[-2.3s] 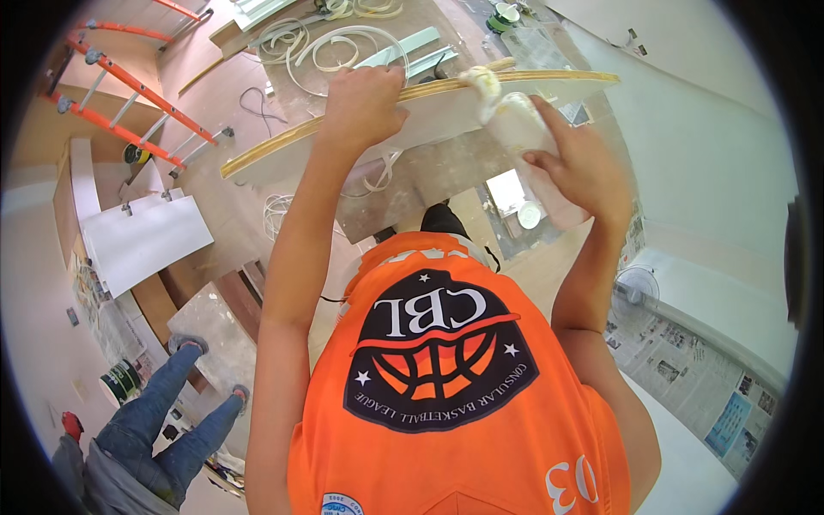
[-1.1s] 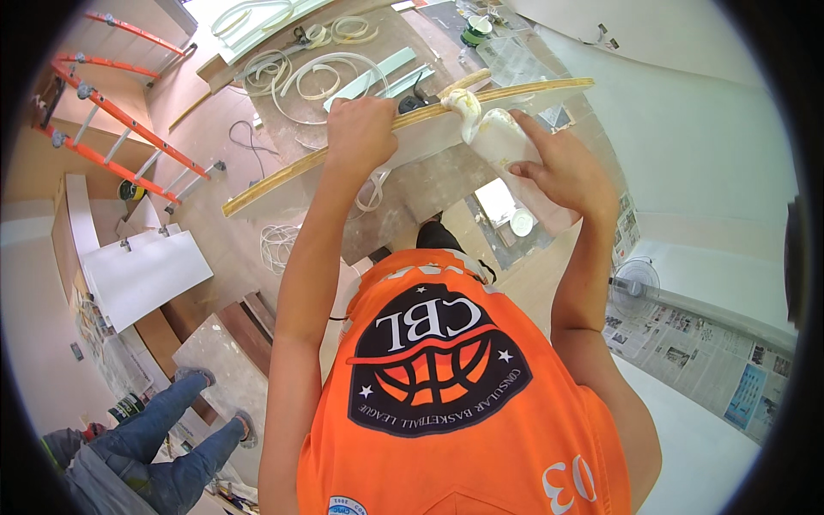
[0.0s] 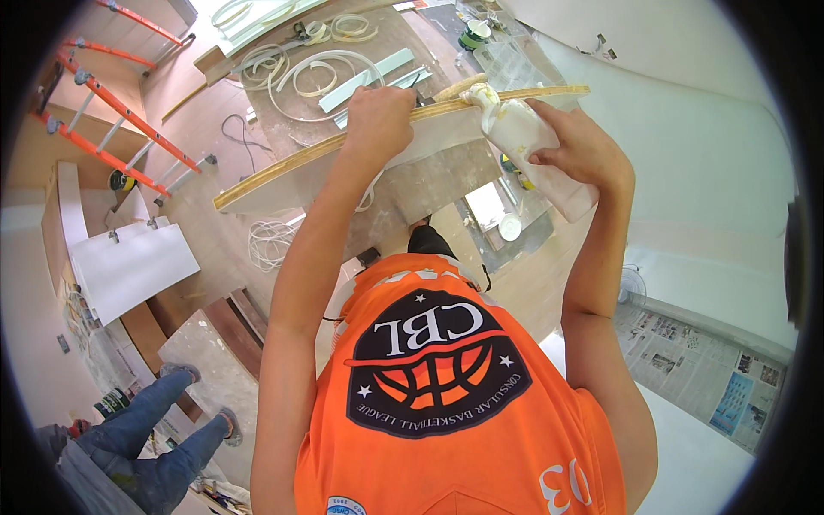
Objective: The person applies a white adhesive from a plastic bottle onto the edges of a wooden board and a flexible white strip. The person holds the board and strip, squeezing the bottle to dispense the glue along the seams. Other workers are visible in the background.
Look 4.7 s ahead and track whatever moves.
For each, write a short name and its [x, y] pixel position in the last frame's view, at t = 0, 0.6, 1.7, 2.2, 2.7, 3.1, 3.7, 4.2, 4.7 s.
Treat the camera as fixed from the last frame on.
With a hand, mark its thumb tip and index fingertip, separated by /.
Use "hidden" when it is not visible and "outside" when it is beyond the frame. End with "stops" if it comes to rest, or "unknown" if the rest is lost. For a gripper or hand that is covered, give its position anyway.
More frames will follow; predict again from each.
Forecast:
white plastic glue bottle: [536, 152] [527, 150] [523, 153] [504, 156] [513, 160] [521, 157] [525, 155] [526, 157] [546, 153]
left hand: [399, 126]/[403, 112] [397, 117]/[402, 115] [400, 118]/[407, 109] [398, 123]/[404, 109] [398, 123]/[400, 111] [397, 126]/[399, 110] [400, 123]/[405, 108] [416, 119]/[414, 109] [417, 122]/[414, 106]
right hand: [535, 156]/[530, 105] [534, 157]/[519, 103] [527, 161]/[513, 101] [510, 164]/[494, 104] [521, 171]/[510, 108] [526, 167]/[516, 105] [526, 165]/[522, 107] [527, 167]/[524, 110] [545, 162]/[543, 106]

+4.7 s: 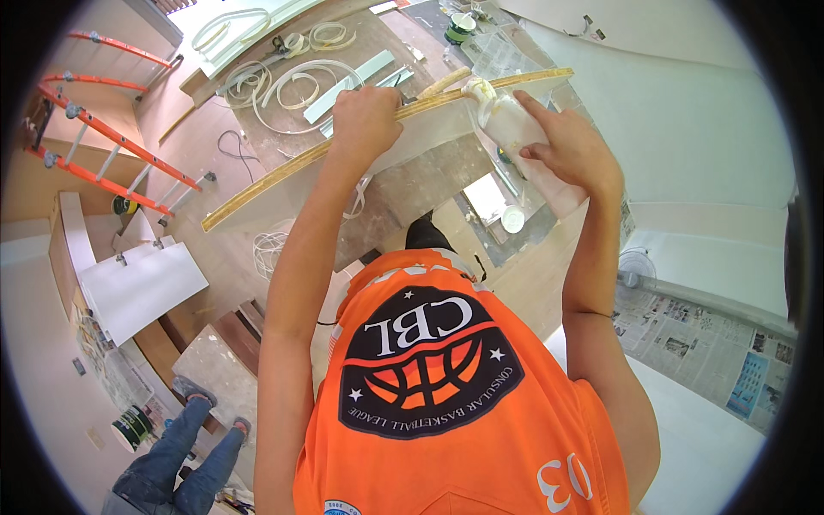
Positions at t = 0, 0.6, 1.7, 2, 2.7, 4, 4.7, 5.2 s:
white plastic glue bottle: [528, 144] [522, 145] [559, 128] [569, 124] [576, 121] [530, 128] [529, 130] [513, 139]
right hand: [528, 153]/[521, 96] [528, 152]/[515, 96] [561, 134]/[550, 85] [570, 129]/[563, 89] [582, 124]/[572, 89] [538, 136]/[528, 93] [532, 139]/[523, 93] [523, 145]/[510, 99]

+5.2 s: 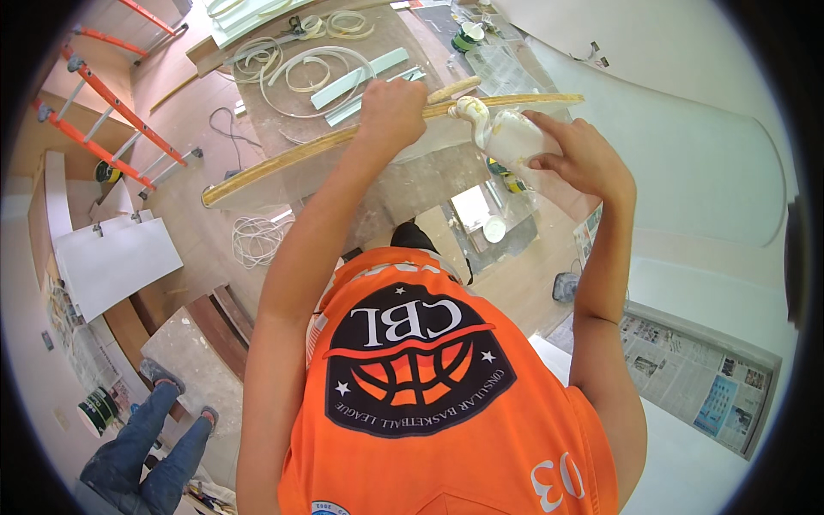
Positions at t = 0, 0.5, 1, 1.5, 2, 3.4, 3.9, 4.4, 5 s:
white laminated plywood board: [418, 138] [419, 134] [416, 138] [418, 137] [419, 135] [442, 129] [455, 136] [453, 141] [448, 137]
white plastic glue bottle: [528, 153] [533, 145] [526, 148] [526, 146] [530, 151] [574, 150] [571, 151] [568, 151] [561, 151]
left hand: [410, 119]/[413, 108] [408, 117]/[412, 105] [408, 118]/[413, 106] [410, 120]/[413, 107] [410, 124]/[410, 110] [437, 115]/[442, 94] [459, 115]/[459, 99] [459, 119]/[461, 103] [455, 112]/[458, 103]
right hand: [537, 161]/[531, 116] [536, 151]/[532, 107] [534, 156]/[524, 109] [534, 153]/[527, 108] [539, 159]/[539, 116] [575, 154]/[579, 120] [570, 154]/[573, 121] [568, 156]/[570, 121] [564, 156]/[566, 122]

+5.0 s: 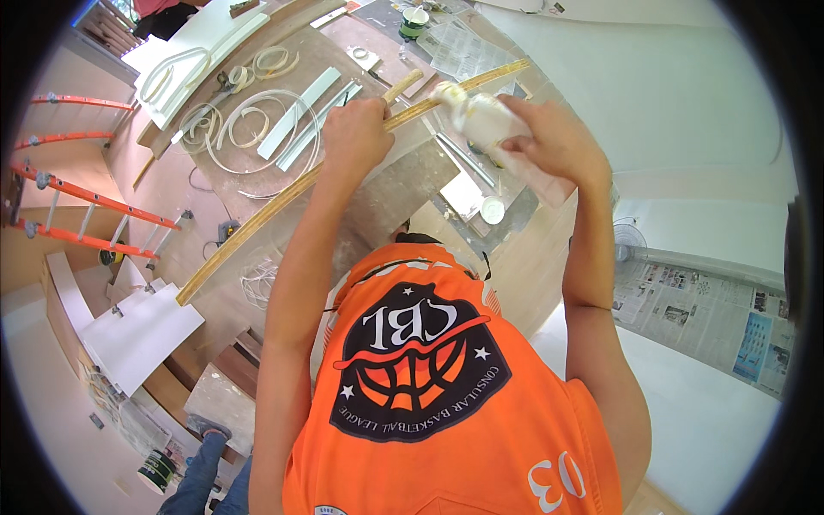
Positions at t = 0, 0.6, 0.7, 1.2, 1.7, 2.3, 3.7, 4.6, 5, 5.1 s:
white laminated plywood board: [382, 160] [384, 159] [384, 160] [387, 153] [387, 146] [390, 143] [386, 149] [391, 144] stops
white plastic glue bottle: [506, 139] [504, 143] [497, 145] [522, 137] [558, 119] [557, 111] [527, 119] [575, 101] stops
right hand: [510, 144]/[504, 103] [509, 149]/[499, 104] [504, 152]/[492, 104] [527, 143]/[521, 98] [555, 117]/[551, 83] [552, 113]/[547, 76] [534, 121]/[525, 81] [573, 100]/[571, 71] [579, 97]/[577, 68] [579, 96]/[575, 68]

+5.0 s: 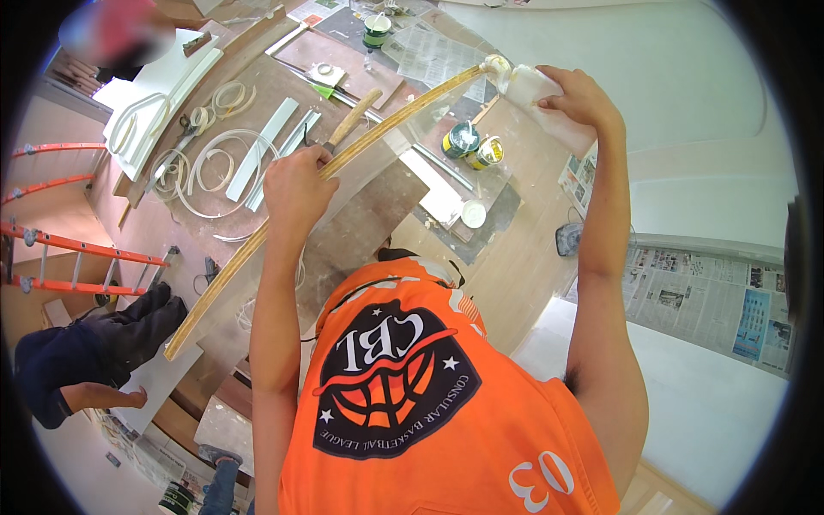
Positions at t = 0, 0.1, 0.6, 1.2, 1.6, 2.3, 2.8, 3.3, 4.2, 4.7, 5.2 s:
white plastic glue bottle: [543, 104] [541, 100] [538, 97] [537, 105] [537, 98] [533, 100] [529, 98] [525, 86] [524, 97] [516, 108] [516, 107]
right hand: [542, 102]/[538, 70] [541, 101]/[536, 69] [538, 96]/[533, 67] [537, 102]/[527, 73] [535, 94]/[526, 66] [535, 98]/[524, 68] [532, 95]/[520, 66] [528, 89]/[520, 59] [524, 99]/[516, 68] [513, 108]/[502, 75] [515, 108]/[505, 73]

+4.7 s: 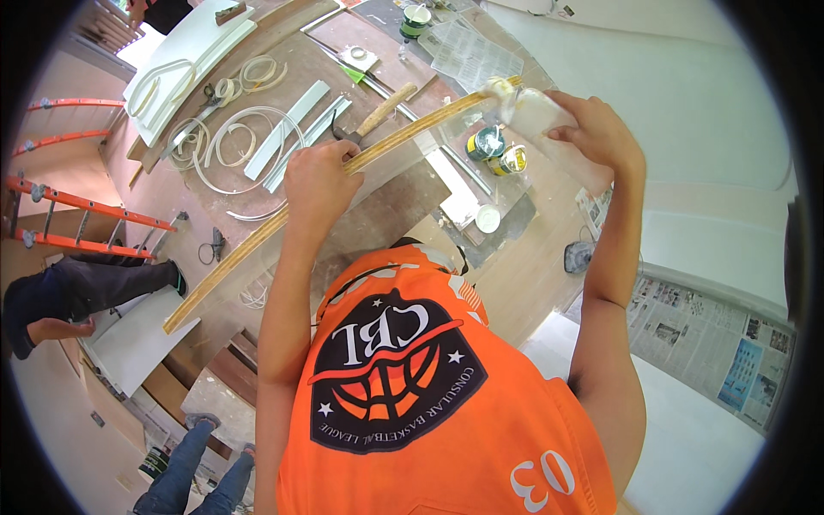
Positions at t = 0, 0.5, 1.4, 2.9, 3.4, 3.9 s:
white laminated plywood board: [364, 182] [365, 182] [305, 220] [482, 71] [603, 118] [474, 169]
white plastic glue bottle: [555, 133] [555, 131] [440, 196] [533, 278] [537, 317] [544, 259]
left hand: [354, 175]/[352, 154] [359, 175]/[353, 153] [276, 240]/[262, 220] outside unknown
right hand: [552, 133]/[545, 96] [554, 132]/[549, 95] [461, 206]/[438, 147] [541, 281]/[540, 269] [540, 318]/[536, 312] [552, 264]/[545, 257]

